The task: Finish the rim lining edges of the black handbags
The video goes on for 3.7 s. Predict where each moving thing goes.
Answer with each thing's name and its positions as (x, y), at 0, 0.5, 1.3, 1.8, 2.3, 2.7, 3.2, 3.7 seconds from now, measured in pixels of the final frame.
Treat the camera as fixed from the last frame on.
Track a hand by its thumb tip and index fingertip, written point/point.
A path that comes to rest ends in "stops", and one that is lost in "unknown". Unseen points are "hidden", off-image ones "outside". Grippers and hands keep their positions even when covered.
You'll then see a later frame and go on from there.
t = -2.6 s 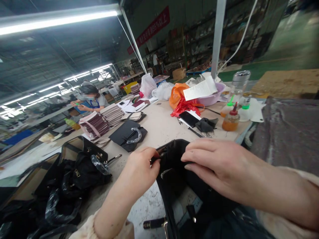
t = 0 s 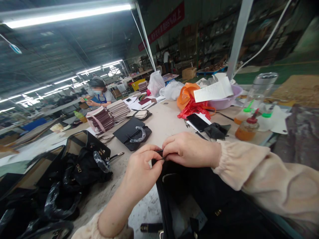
black open-top handbag: (202, 199) (200, 199) (199, 197) (199, 196) (200, 196) (199, 195) (197, 195) (192, 186)
left hand: (160, 159)/(164, 162) (162, 162)/(164, 165) (161, 161)/(161, 163) (158, 154)/(159, 157) (158, 154)/(156, 158) (160, 158)/(158, 150) (157, 153)/(158, 159) (154, 152)/(156, 153)
right hand: (168, 157)/(165, 160) (168, 157)/(165, 160) (167, 159)/(166, 161) (168, 153)/(167, 155) (167, 157)/(165, 152) (166, 151)/(172, 153) (164, 151)/(171, 154) (202, 135)/(196, 132)

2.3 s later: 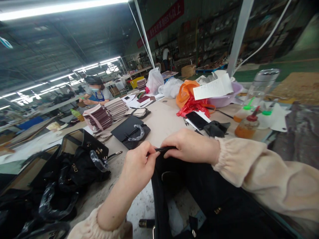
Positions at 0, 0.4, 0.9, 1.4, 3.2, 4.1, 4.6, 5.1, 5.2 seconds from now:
black open-top handbag: (199, 197) (199, 196) (197, 195) (191, 186) (182, 186) (186, 187) (198, 197) (193, 195) (192, 195)
left hand: (156, 153)/(154, 157) (158, 157)/(156, 148) (155, 152)/(156, 158) (152, 151)/(154, 152) (158, 161)/(156, 153) (155, 145)/(158, 158) (158, 159)/(162, 155) (156, 153)/(159, 157) (157, 152)/(160, 158)
right hand: (166, 156)/(163, 151) (164, 150)/(171, 152) (162, 150)/(169, 153) (202, 133)/(196, 130) unknown

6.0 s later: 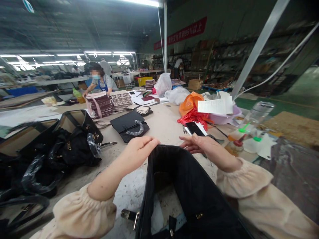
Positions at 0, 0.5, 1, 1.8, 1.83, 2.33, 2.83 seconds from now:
black open-top handbag: (184, 193) (190, 196) (189, 204) (191, 209) (192, 209) (190, 209) (181, 211)
left hand: (159, 140)/(158, 148) (170, 150)/(163, 150) (171, 141)/(158, 148) (174, 147)/(166, 150) (175, 146)/(165, 151) (167, 131)/(162, 145) (166, 148)/(156, 150)
right hand: (191, 136)/(179, 139) (192, 153)/(182, 157) (189, 159)/(178, 160) (189, 162)/(179, 165) (189, 162)/(179, 165) (189, 162)/(180, 169) (187, 168)/(178, 170)

